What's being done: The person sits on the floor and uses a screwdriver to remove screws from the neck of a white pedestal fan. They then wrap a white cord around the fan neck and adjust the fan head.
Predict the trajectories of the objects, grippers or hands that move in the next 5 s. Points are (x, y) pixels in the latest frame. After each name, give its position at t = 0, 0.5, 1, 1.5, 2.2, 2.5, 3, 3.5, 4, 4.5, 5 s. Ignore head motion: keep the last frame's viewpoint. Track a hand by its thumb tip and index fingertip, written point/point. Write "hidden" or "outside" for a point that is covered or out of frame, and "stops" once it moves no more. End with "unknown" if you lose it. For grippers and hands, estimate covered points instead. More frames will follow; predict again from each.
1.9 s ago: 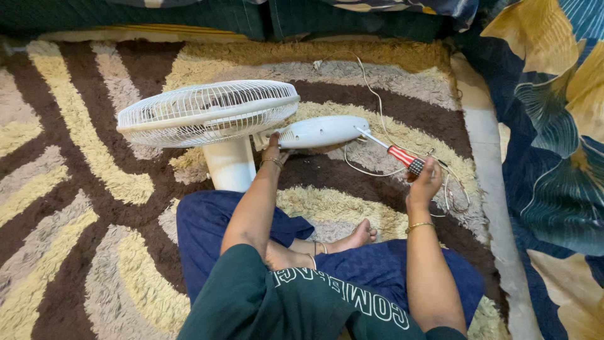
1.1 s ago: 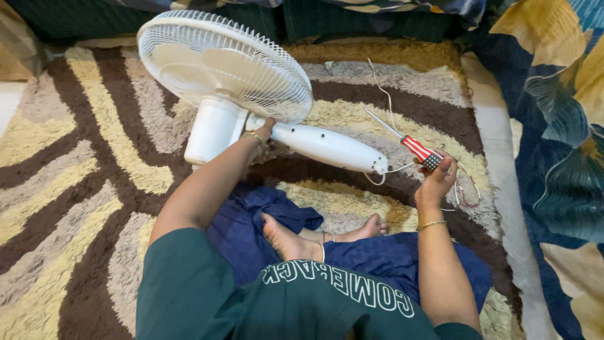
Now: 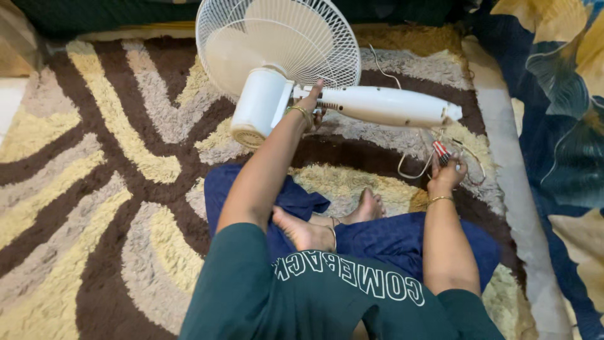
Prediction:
white pedestal fan: (288, 80) (276, 90) (271, 95) (275, 93) (274, 80) (274, 79) (273, 80) (274, 82) (274, 81) (272, 87) (271, 95)
flag-patterned screwdriver: (439, 148) (467, 116) (454, 96) (458, 88) (465, 84) (504, 101) (502, 119) (487, 117) (480, 96) (462, 102) (430, 134)
left hand: (320, 79)/(320, 103) (315, 93)/(322, 116) (303, 101)/(311, 119) (391, 155)/(385, 121) (423, 115)/(413, 82) (418, 83)/(403, 56) (415, 94)/(409, 69) (414, 102)/(408, 76) (415, 103)/(409, 76) (408, 109)/(401, 85) (384, 130)/(382, 116)
right hand: (459, 148)/(460, 152) (472, 137)/(480, 136) (464, 120)/(471, 115) (460, 116)/(473, 110) (460, 110)/(478, 102) (527, 113)/(530, 113) (569, 145)/(558, 136) (530, 144)/(537, 138) (492, 121)/(514, 106) (471, 119)/(488, 103) (440, 143)/(452, 142)

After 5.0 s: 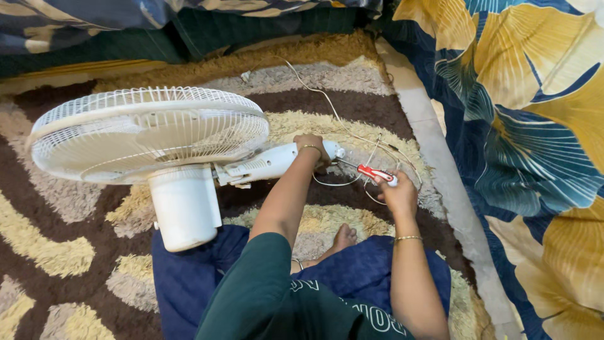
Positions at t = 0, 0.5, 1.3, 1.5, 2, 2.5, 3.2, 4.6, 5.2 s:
white pedestal fan: (187, 153) (190, 165) (191, 168) (191, 170) (193, 162) (186, 166) (183, 162) (199, 164) (198, 163)
flag-patterned screwdriver: (366, 170) (365, 176) (364, 181) (366, 176) (364, 174) (364, 183) (311, 193) (295, 204) (294, 207)
left hand: (320, 167)/(317, 150) (323, 172)/(316, 150) (330, 171)/(319, 147) (330, 171)/(320, 147) (324, 167)/(321, 142) (268, 182)/(281, 156) (252, 177)/(251, 166) (260, 180)/(259, 167) (260, 178)/(258, 164)
right hand: (377, 180)/(389, 175) (381, 179)/(386, 189) (367, 195)/(386, 181) (376, 190)/(385, 179) (376, 179)/(379, 184) (375, 189)/(385, 198) (326, 210)/(336, 197) (307, 206)/(320, 196) (298, 227)/(294, 212)

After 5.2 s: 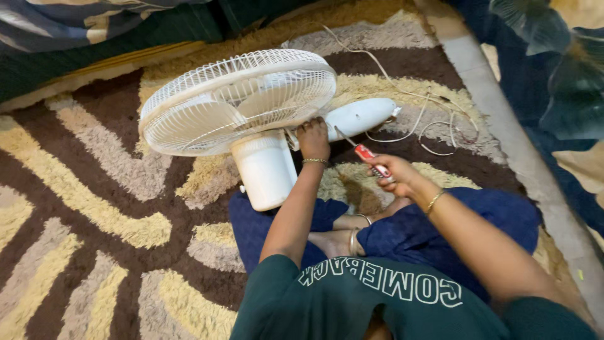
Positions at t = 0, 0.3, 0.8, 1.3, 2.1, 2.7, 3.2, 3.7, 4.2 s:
flag-patterned screwdriver: (363, 152) (362, 151) (365, 158) (359, 165) (402, 161) (392, 143) (388, 143) (392, 150) (394, 147)
left hand: (320, 132)/(317, 118) (319, 131)/(316, 119) (320, 131)/(317, 119) (322, 135)/(318, 118) (320, 134)/(319, 115) (343, 131)/(344, 107) (351, 139)/(345, 104) stops
right hand: (371, 170)/(362, 159) (372, 172)/(359, 147) (369, 170)/(362, 153) (372, 190)/(356, 164) (400, 183)/(399, 152) (401, 169)/(390, 146) (392, 172)/(385, 149) (395, 156)/(388, 157) (396, 151)/(391, 146)

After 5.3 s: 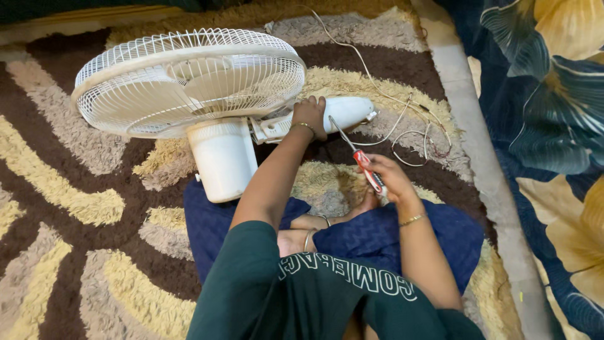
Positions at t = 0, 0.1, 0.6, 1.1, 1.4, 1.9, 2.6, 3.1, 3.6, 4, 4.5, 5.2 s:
white pedestal fan: (223, 109) (223, 107) (197, 115) (191, 108) (195, 113) (215, 116) (216, 121) (209, 120) (211, 128) (206, 135) (220, 122) (226, 105)
flag-patterned screwdriver: (361, 159) (379, 152) (419, 132) (407, 131) (417, 134) (387, 140) stops
white power cord: (406, 110) (406, 110) (406, 110) (406, 110) (406, 110) (406, 110) (406, 110) (406, 110) (406, 110) (406, 110) (410, 130) (426, 139)
left hand: (319, 137)/(320, 100) (321, 139)/(321, 100) (305, 118)/(293, 59) (297, 99)/(274, 35) (301, 111)/(283, 50) (315, 148)/(320, 88) (320, 163)/(313, 121) (389, 233)/(394, 214) (349, 204)/(344, 201) (316, 223)/(319, 213) (346, 166)/(355, 144) (394, 138)/(402, 95)
right hand: (367, 163)/(361, 158) (384, 161)/(379, 153) (417, 137)/(414, 137) (399, 141)/(412, 130) (401, 138)/(418, 128) (393, 130)/(415, 112) (396, 145)/(403, 130) (380, 118)/(396, 102) (386, 121)/(401, 114) (380, 127)/(398, 118) (393, 136)/(410, 129) (415, 143)/(413, 133)

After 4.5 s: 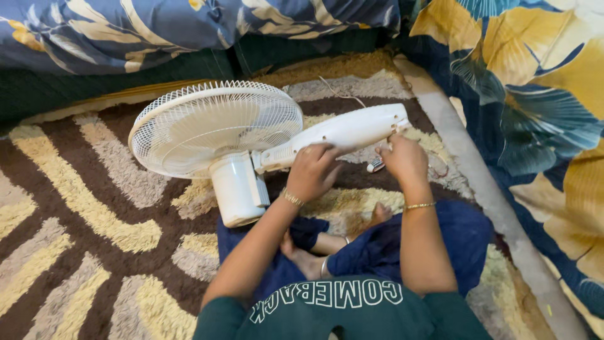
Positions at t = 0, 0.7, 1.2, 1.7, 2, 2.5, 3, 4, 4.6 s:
white pedestal fan: (241, 146) (246, 135) (249, 134) (252, 133) (256, 124) (247, 117) (256, 141) (260, 131) (250, 119)
white power cord: (389, 144) (397, 161) (403, 156) (399, 163) (380, 156) (333, 161) (416, 166) (397, 167) (372, 129)
left hand: (338, 169)/(342, 149) (380, 155)/(383, 123) (383, 159)/(385, 123) (384, 177)/(391, 138) (377, 153)/(382, 110) (339, 115)/(340, 54) (394, 183)/(406, 143) (390, 177)/(398, 123) (359, 121)/(362, 68)
right hand: (377, 150)/(390, 145) (395, 153)/(392, 147) (407, 134)/(411, 128) (402, 146)/(405, 140) (368, 156)/(373, 137) (327, 186)/(335, 178) (400, 156)/(419, 158) (397, 153)/(395, 152) (380, 158)/(376, 138)

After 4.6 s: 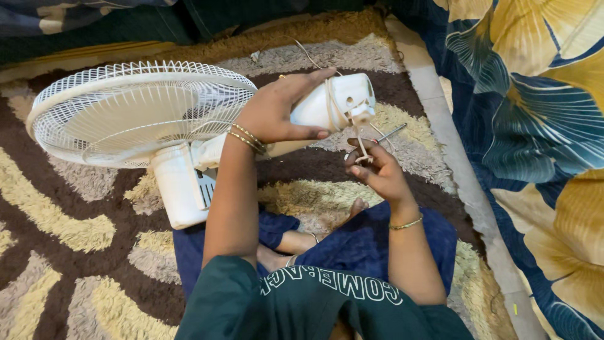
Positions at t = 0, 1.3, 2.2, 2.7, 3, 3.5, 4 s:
white pedestal fan: (179, 138) (185, 138) (188, 138) (184, 138) (169, 139) (192, 139) (203, 138)
white power cord: (351, 127) (353, 131) (385, 77) (360, 151) (348, 116) (379, 105) (379, 105)
left hand: (324, 139)/(331, 68) (337, 152)/(343, 81) (335, 155)/(345, 94) (328, 146)/(335, 81) (294, 127)/(293, 58) (343, 167)/(350, 111) (220, 206)/(188, 183)
right hand: (354, 170)/(352, 145) (376, 158)/(368, 157) (464, 139)/(465, 125) (370, 192)/(355, 175) (356, 158)/(353, 143) (376, 173)/(398, 117) (382, 169)/(393, 130)

